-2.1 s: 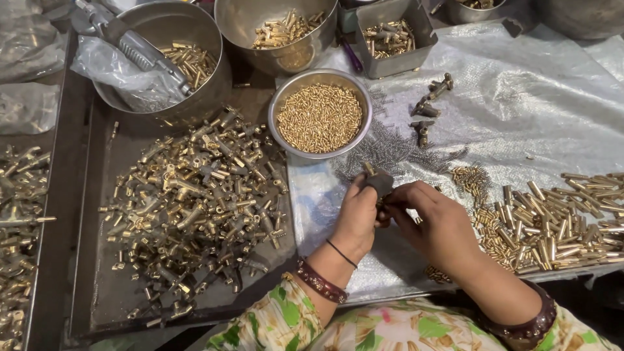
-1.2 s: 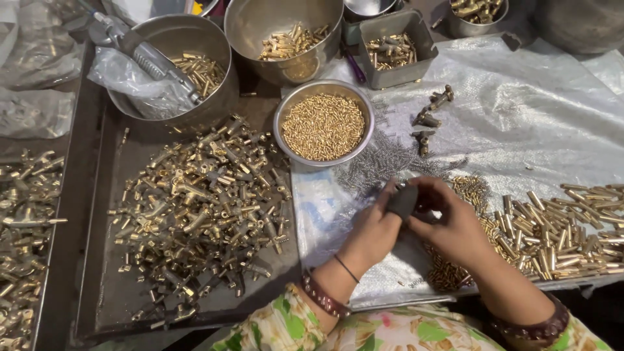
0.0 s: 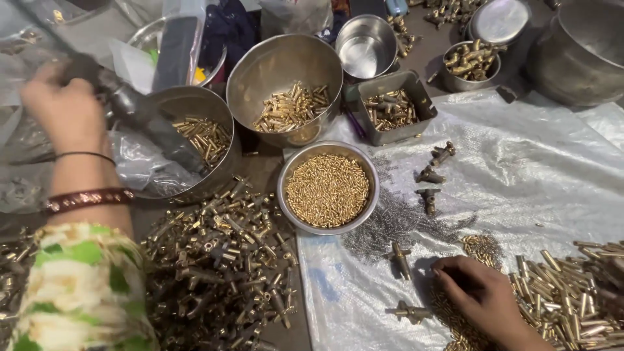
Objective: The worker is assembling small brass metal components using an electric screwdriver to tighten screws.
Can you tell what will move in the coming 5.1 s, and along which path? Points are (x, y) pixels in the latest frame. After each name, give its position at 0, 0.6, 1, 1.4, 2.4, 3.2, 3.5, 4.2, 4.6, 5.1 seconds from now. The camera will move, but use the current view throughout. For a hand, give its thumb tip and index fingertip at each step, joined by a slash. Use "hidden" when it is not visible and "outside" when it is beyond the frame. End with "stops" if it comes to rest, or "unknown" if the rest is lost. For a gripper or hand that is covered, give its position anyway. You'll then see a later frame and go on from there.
grey electric screwdriver: (137, 109) outside outside outside outside outside outside outside outside outside
brass valve body: (409, 312) (409, 312) (409, 312) (409, 311) (378, 326) (381, 332) (383, 336) (398, 346) outside outside
brass valve body: (401, 259) (401, 259) (401, 259) (401, 259) (401, 259) (401, 259) (401, 259) (398, 287) (396, 307) (392, 331)
left hand: (78, 73)/(70, 53) (565, 308)/outside outside (385, 326)/(390, 298) (372, 292)/(395, 320) (384, 296)/(405, 322) (391, 300)/(411, 325) (418, 269)/(399, 242) (386, 279)/(408, 272) (388, 277)/(408, 311)
right hand: (442, 280)/(441, 265) (460, 339)/(492, 269) (468, 348)/(447, 311) outside/(491, 280) outside outside outside outside outside outside

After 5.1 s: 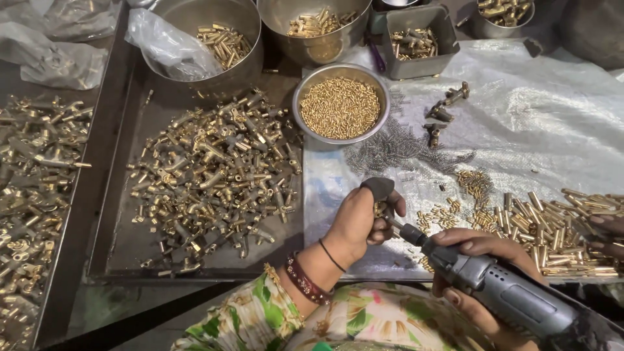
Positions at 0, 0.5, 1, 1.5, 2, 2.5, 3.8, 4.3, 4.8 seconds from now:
grey electric screwdriver: (497, 285) (501, 286) (544, 283) (538, 319) (524, 323) (479, 221) (187, 15) (193, 10) (193, 10)
brass valve body: (382, 210) (384, 216) (388, 209) (438, 205) (562, 230) hidden hidden hidden hidden
brass valve body: (433, 134) (433, 134) (433, 134) (433, 134) (433, 134) (433, 134) (433, 134) (439, 127) (386, 185)
left hand: (386, 181)/(398, 211) (386, 188)/(402, 204) (397, 200)/(402, 207) (431, 198)/(441, 196) (493, 163)/(504, 154) (425, 260)/(434, 223) (193, 5)/(192, 4) (389, 181)/(398, 166) (409, 195)/(411, 177)
right hand: (450, 291)/(469, 247) (450, 291)/(469, 249) (477, 280)/(505, 242) (597, 184)/(507, 226) (481, 324)/(480, 293) (450, 240)/(446, 219) (440, 210)/(436, 188) (442, 125)/(446, 120) (436, 129)/(434, 111)

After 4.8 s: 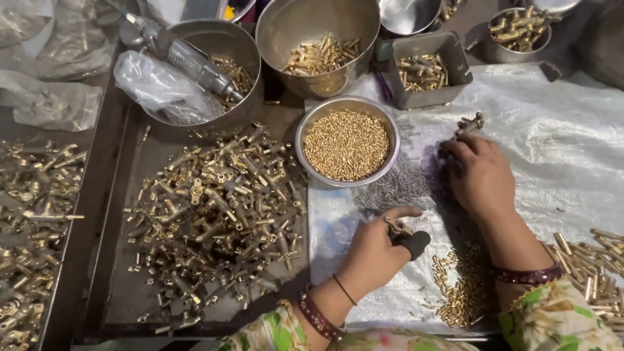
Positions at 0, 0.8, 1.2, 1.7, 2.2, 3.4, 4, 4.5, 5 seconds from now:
brass valve body: (398, 229) (413, 255) (402, 255) (405, 253) (405, 241) (403, 238) (408, 252) (408, 251) (405, 247)
brass valve body: (447, 151) (419, 242) (413, 242) (411, 241) (410, 232) hidden hidden hidden hidden
left hand: (423, 242)/(425, 221) (411, 261)/(427, 233) (410, 260)/(423, 234) (429, 262)/(421, 238) (411, 252)/(422, 234) (420, 250)/(422, 238) (417, 267)/(420, 249) (418, 263)/(422, 247) (414, 219)/(421, 244)
right hand: (449, 162)/(447, 143) (465, 183)/(462, 171) (421, 229)/(414, 208) (435, 245)/(434, 233) (455, 229)/(458, 214) (549, 226)/(555, 217) (441, 239)/(436, 226) (442, 244)/(439, 230) (454, 250)/(448, 235)

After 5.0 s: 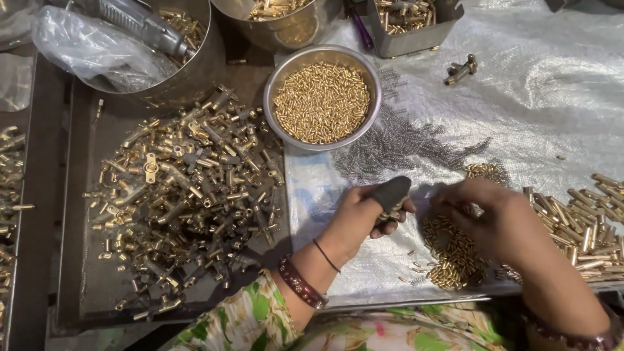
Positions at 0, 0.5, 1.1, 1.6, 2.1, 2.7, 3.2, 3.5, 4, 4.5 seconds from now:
brass valve body: (392, 214) (381, 208) (387, 213) (371, 207) (379, 209) (385, 216) (383, 218) (390, 211) (373, 203) (382, 204)
brass valve body: hidden hidden hidden hidden (381, 182) (392, 179) (387, 173) (385, 169) (376, 189) (366, 164)
brass spindle rod: hidden hidden hidden hidden (404, 206) (392, 212) hidden hidden hidden hidden
left hand: (399, 185)/(409, 211) (382, 169)/(400, 204) (389, 180)/(400, 205) (363, 166)/(387, 196) (367, 163)/(397, 190) (375, 168)/(397, 196) (378, 171)/(393, 199) (392, 193)/(399, 185) (373, 166)/(385, 173) (380, 174)/(386, 173)
right hand: (444, 213)/(438, 198) (433, 230)/(428, 208) (407, 211)/(408, 197) (521, 188)/(535, 177) (423, 214)/(417, 197) (408, 209)/(401, 196) (394, 211)/(394, 201) (428, 199)/(425, 177) (428, 223)/(430, 207) (393, 211)/(395, 199)

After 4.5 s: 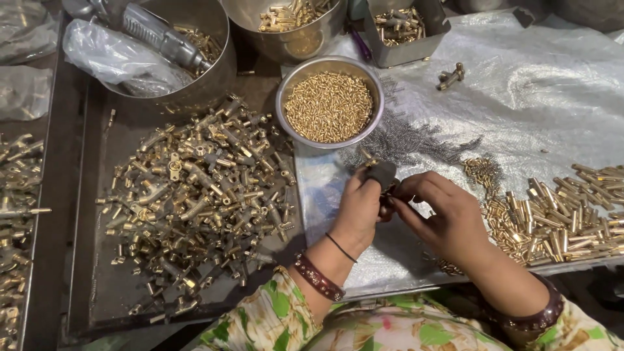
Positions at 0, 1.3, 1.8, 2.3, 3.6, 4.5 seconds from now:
brass valve body: (386, 200) hidden (387, 219) stops
brass valve body: (450, 76) (450, 76) (450, 76) (385, 176) (413, 201) (411, 195)
left hand: (384, 171)/(390, 170) (389, 176)/(389, 171) (399, 186)/(407, 203) (400, 191)/(402, 179) (416, 218)/(422, 199) (420, 210)/(418, 199)
right hand: (400, 203)/(402, 191) (394, 203)/(400, 192) (454, 71)/(462, 55) (468, 124)/(467, 111) (472, 198)/(463, 183) (458, 182)/(450, 164)

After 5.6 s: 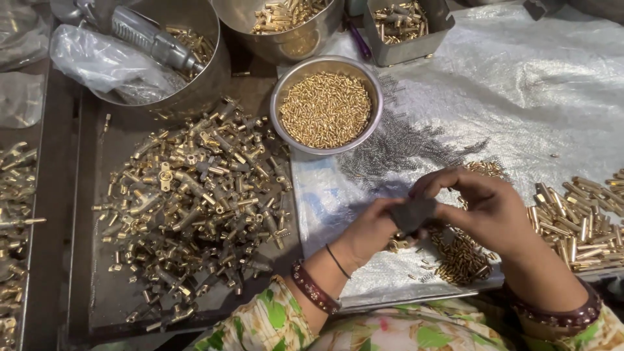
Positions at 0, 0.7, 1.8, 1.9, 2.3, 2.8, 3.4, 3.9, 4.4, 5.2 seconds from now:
brass valve body: (413, 230) hidden (398, 205) (399, 209) (399, 207) (401, 202) (402, 212) hidden hidden hidden
left hand: (420, 222)/(427, 218) (397, 189)/(410, 206) (394, 181)/(405, 200) (396, 182)/(407, 199) (393, 184)/(408, 197) (394, 183)/(406, 198) (398, 189)/(410, 195) (415, 212)/(426, 216) (416, 213)/(423, 224) (411, 225)/(408, 212)
right hand: (430, 211)/(428, 195) (436, 232)/(425, 211) (413, 211)/(411, 196) (416, 212)/(412, 197) (416, 210)/(418, 198) (414, 208)/(416, 196) (412, 215)/(417, 198) (425, 224)/(416, 206) (422, 229)/(411, 208) (461, 184)/(453, 176)

